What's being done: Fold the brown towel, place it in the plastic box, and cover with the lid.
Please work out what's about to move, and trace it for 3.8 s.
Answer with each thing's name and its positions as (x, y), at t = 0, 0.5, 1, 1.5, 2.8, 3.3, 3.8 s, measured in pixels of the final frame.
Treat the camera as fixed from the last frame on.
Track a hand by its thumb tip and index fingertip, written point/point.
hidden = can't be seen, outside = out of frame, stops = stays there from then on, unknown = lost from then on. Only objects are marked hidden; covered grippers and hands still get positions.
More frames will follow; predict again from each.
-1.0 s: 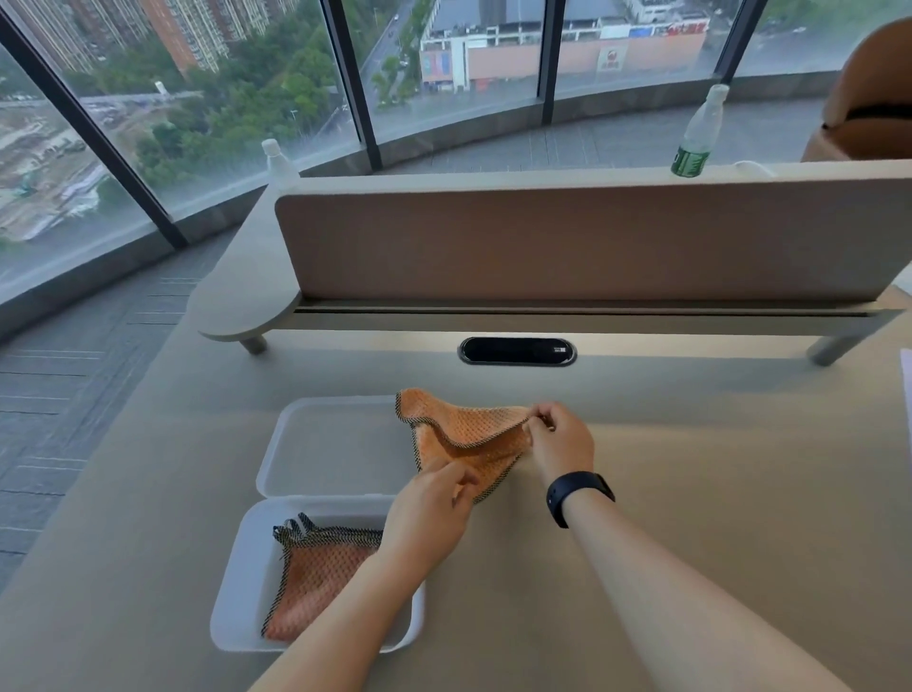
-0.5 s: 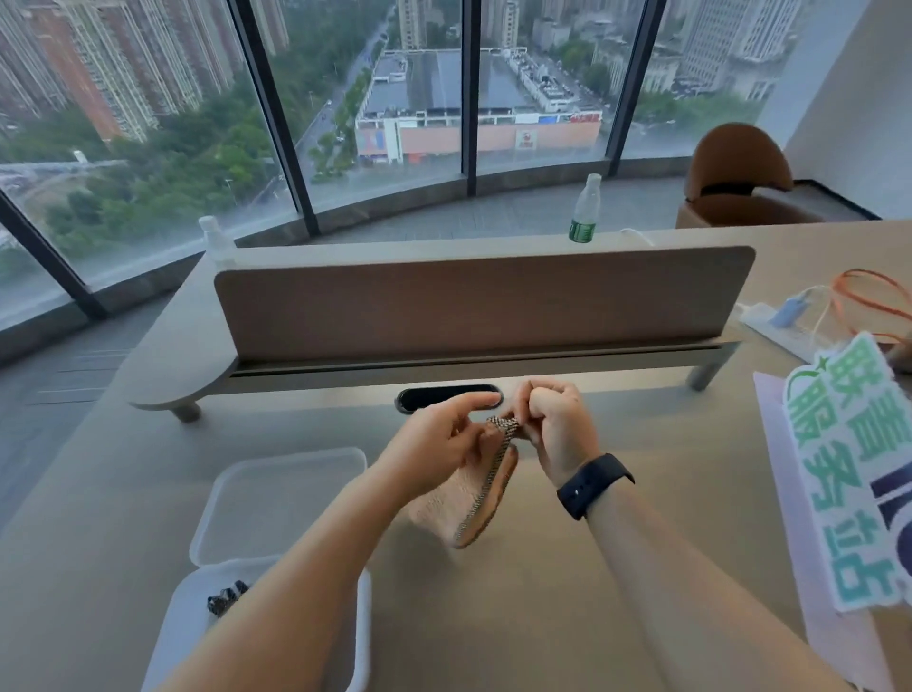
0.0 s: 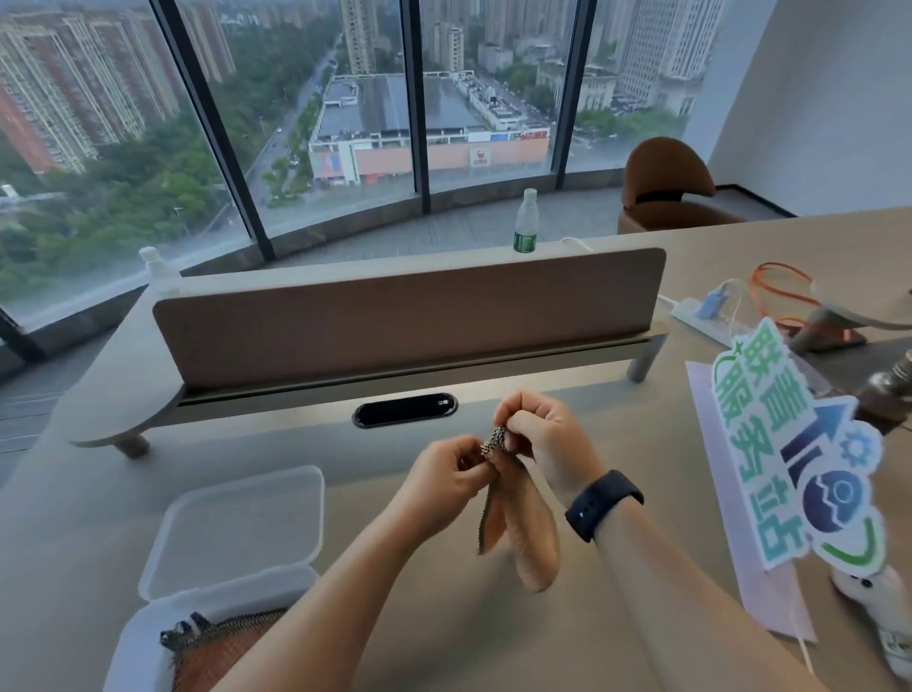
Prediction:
orange-brown towel: (519, 517) (500, 532) (480, 469) (485, 594) (471, 575) (475, 576) (480, 593)
left hand: (494, 465)/(490, 475) (466, 527)/(464, 523) (397, 483)/(425, 458) (440, 659)/(418, 667) (428, 568)/(441, 542) (444, 648)/(428, 603) (424, 675)/(430, 663)
right hand: (510, 424)/(496, 424) (503, 463)/(505, 467) (561, 428)/(555, 406) (579, 628)/(575, 625) (480, 569)/(480, 561) (504, 636)/(483, 601) outside/(479, 691)

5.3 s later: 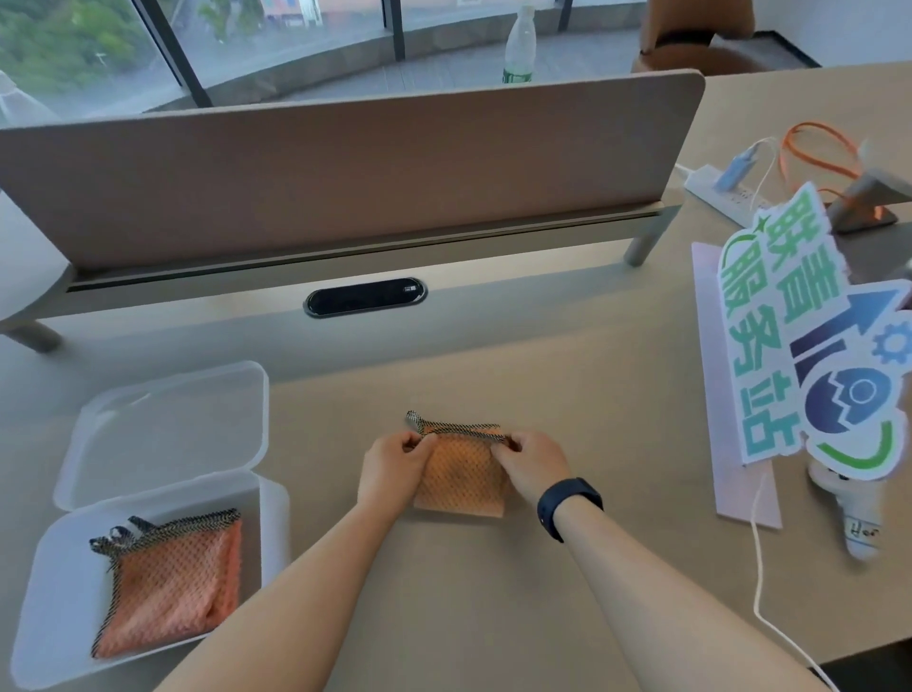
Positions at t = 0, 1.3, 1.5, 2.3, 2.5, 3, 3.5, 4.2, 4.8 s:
orange-brown towel: (460, 469) (458, 464) (387, 453) (212, 559) (211, 558) (220, 561) stops
translucent plastic box lid: (165, 434) (165, 434) (165, 434) (165, 434) (165, 434) (165, 434) (174, 434) (137, 443) (138, 543)
left hand: (432, 436)/(430, 455) (427, 462)/(420, 458) (339, 452)/(314, 441) (98, 587)/(86, 589) (100, 581)/(110, 563) (99, 553)/(105, 540) (55, 493)/(79, 494) outside/(30, 494) outside/(22, 541)
right hand: (495, 445)/(492, 457) (479, 463)/(492, 475) (400, 455)/(411, 459) (192, 557)/(203, 540) (188, 560)/(183, 550) (193, 515)/(199, 510) (267, 453)/(285, 462) (245, 436)/(255, 469) (220, 496)/(230, 490)

